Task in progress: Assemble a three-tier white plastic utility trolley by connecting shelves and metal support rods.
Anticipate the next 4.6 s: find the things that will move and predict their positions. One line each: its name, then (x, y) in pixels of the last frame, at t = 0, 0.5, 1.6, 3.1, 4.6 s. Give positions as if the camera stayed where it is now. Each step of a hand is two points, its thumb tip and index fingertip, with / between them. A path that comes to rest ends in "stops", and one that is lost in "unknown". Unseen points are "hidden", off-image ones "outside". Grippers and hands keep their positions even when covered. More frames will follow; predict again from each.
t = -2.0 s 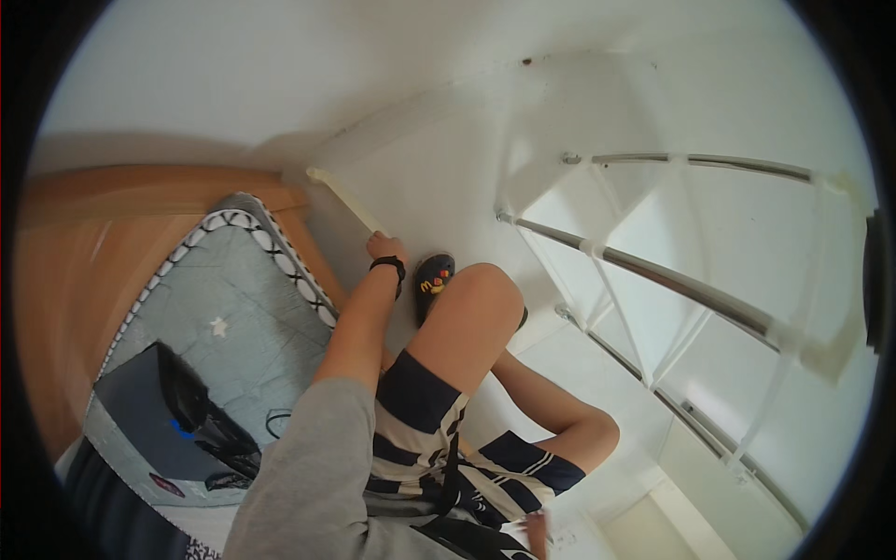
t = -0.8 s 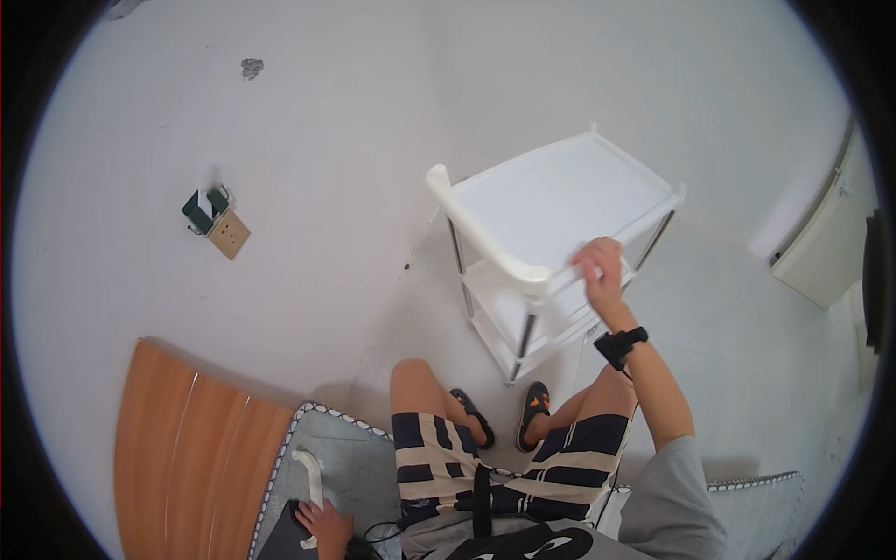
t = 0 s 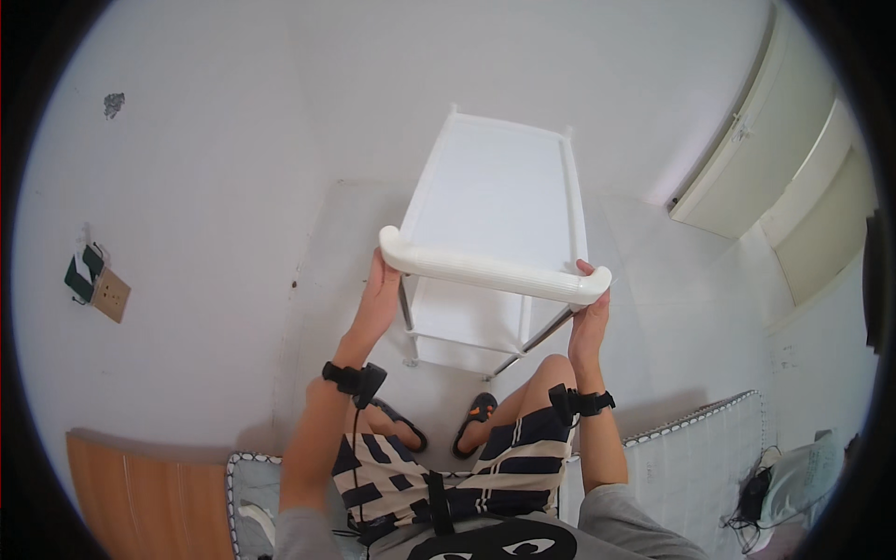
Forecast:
white three-tier trolley: (493, 217) (425, 251) (453, 254) (437, 278) (451, 253)
cream plastic trolley handle: (493, 274) (444, 339) (456, 371) (463, 368) (451, 344)
left hand: (397, 260)/(398, 242) (338, 356)/(335, 336) (406, 419)/(356, 362) (331, 364)/(329, 351) (330, 348)/(333, 328)
right hand: (608, 292)/(589, 264) (551, 295)/(535, 279) (579, 340)/(574, 325) (562, 331)/(579, 293) (576, 311)/(592, 282)

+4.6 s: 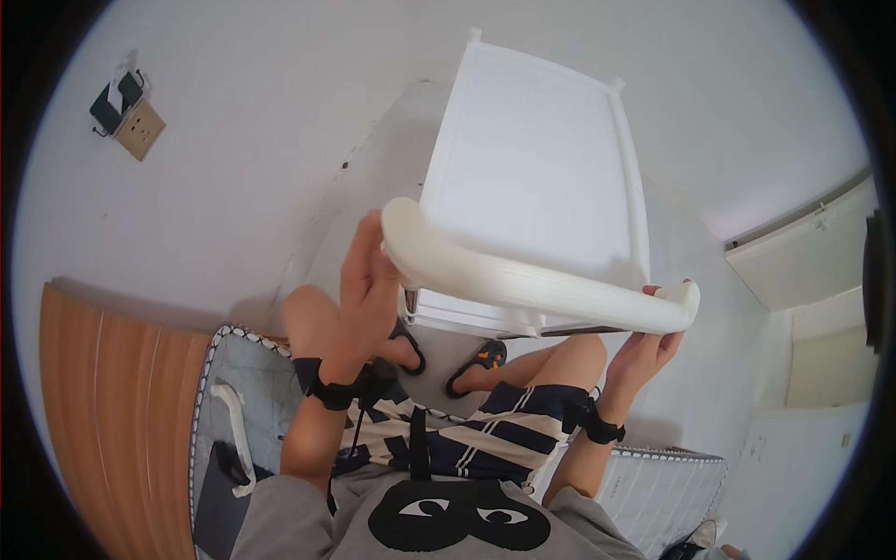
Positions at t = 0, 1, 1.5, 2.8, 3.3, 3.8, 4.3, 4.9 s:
white three-tier trolley: (535, 189) (527, 204) (536, 236) (537, 201) (562, 204) (549, 202) (532, 198) (549, 199)
cream plastic trolley handle: (532, 288) (211, 425) stops
left hand: (396, 243)/(407, 219) (192, 473)/(187, 470) (397, 510)/(413, 514) (387, 271)/(379, 232) (365, 271)/(376, 230) (385, 274)/(378, 220) (338, 288)/(337, 262) (354, 274)/(371, 263)
right hand: (657, 309)/(678, 287) (658, 307)/(652, 282) (665, 304)/(649, 281) (610, 328)/(608, 311) (620, 332)/(611, 303) (614, 330)/(608, 312) (611, 343)/(611, 311) (619, 333)/(609, 308)

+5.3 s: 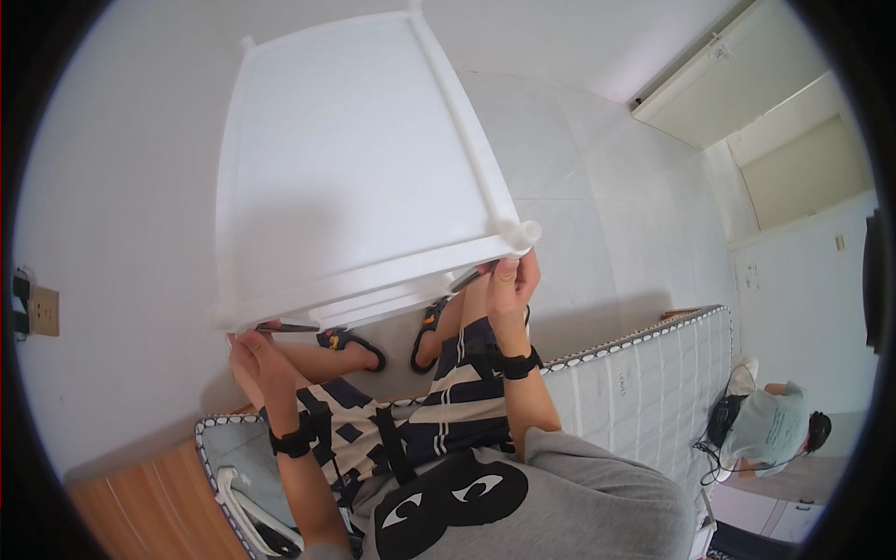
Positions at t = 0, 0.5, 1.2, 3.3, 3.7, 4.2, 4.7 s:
white three-tier trolley: (357, 168) (350, 166) (374, 202) (360, 165) (351, 158) (336, 143) (325, 181)
left hand: (239, 331)/(253, 316) (241, 324)/(261, 304) (229, 322)/(265, 295) (215, 320)/(272, 338) (211, 319)/(270, 333) (187, 273)/(228, 275) (265, 348)/(274, 324)
right hand: (508, 257)/(494, 229) (513, 258)/(504, 226) (389, 477)/(390, 468) (516, 243)/(469, 233) (505, 263)/(465, 246) (450, 262)/(426, 237) (341, 355)/(340, 318)

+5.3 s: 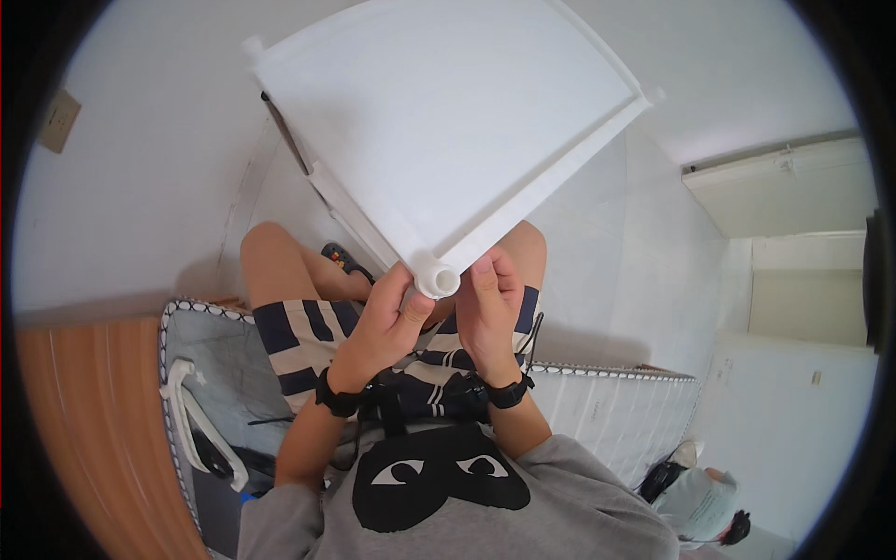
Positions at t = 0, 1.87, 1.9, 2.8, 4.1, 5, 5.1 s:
white three-tier trolley: (441, 119) (455, 139) (454, 138) (458, 115) (431, 126) (423, 135) (423, 136)
left hand: (431, 301)/(443, 264) (398, 300)/(415, 263) (398, 298)/(417, 262) (398, 282)/(416, 261) (439, 292)/(444, 257) (455, 308)/(451, 280) (459, 310)/(455, 282)
right hand: (480, 259)/(462, 248) (469, 261)/(471, 268) (469, 263)/(470, 269) (458, 218)/(433, 202) (492, 221)/(493, 195) (448, 249)/(440, 222) (454, 242)/(433, 213)

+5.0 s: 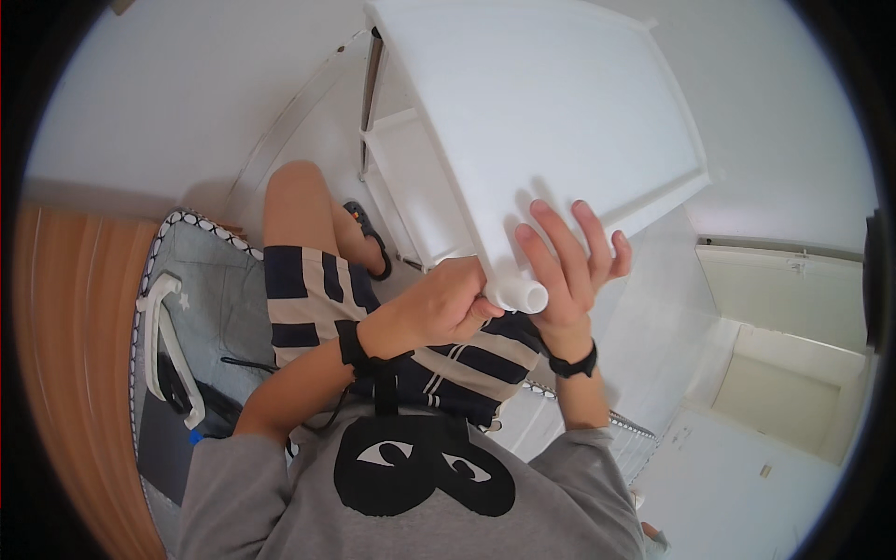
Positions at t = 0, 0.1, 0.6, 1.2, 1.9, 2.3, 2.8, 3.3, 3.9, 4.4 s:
white three-tier trolley: (532, 133) (533, 135) (521, 132) (519, 139) (503, 169) (506, 179) (515, 171) (490, 167) (505, 181) (522, 184)
left hand: (504, 311)/(504, 282) (507, 314)/(507, 285) (505, 315)/(504, 295) (517, 321)/(494, 305) (508, 394)/(531, 352) (506, 402)/(531, 367) (499, 416)/(510, 389) (519, 410)/(508, 386) (523, 391)/(521, 375) (524, 392)/(521, 372)
right hand: (519, 251)/(525, 224) (529, 247)/(524, 213) (513, 264)/(467, 235) (510, 276)/(462, 243) (500, 321)/(466, 312) (497, 333)/(464, 330) (501, 353)/(469, 359) (539, 336)/(512, 348) (549, 362)/(541, 339) (558, 367)/(545, 331)

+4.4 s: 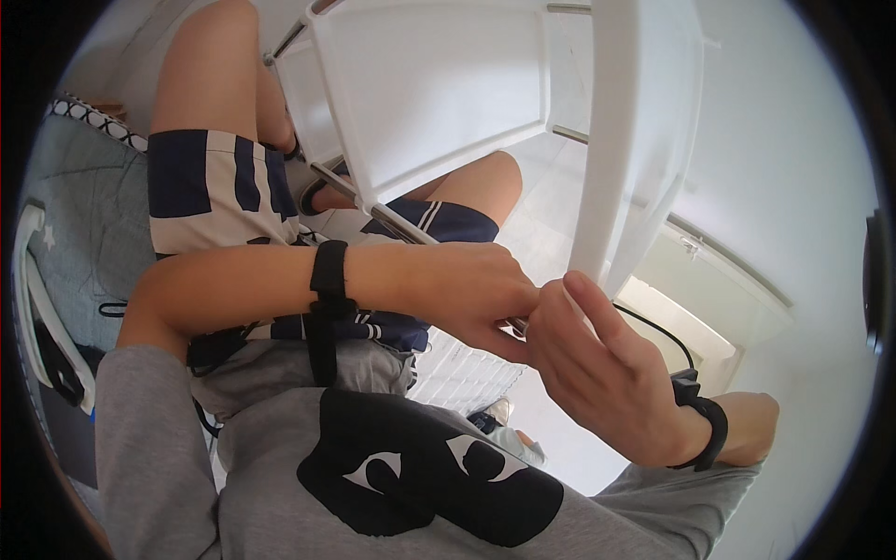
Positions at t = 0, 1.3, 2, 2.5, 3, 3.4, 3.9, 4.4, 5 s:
white three-tier trolley: (574, 119) (606, 91) (606, 74) (617, 33) (645, 16) (625, 20) (569, 21) (536, 32) (494, 29)
left hand: (523, 361)/(510, 332) (492, 331)/(518, 308) (465, 243)/(438, 242) outside (519, 90)/(513, 44) (432, 235)/(415, 131) (353, 258)/(376, 221) (363, 227)/(379, 188) (346, 259)/(352, 222)
right hand: (574, 345)/(563, 303) (541, 353)/(533, 310) (655, 195)/(667, 187) (637, 140)/(632, 132) (507, 141)/(494, 112) (488, 256)/(451, 186) (521, 338)/(418, 249) (522, 347)/(422, 278) (426, 359)/(397, 315)

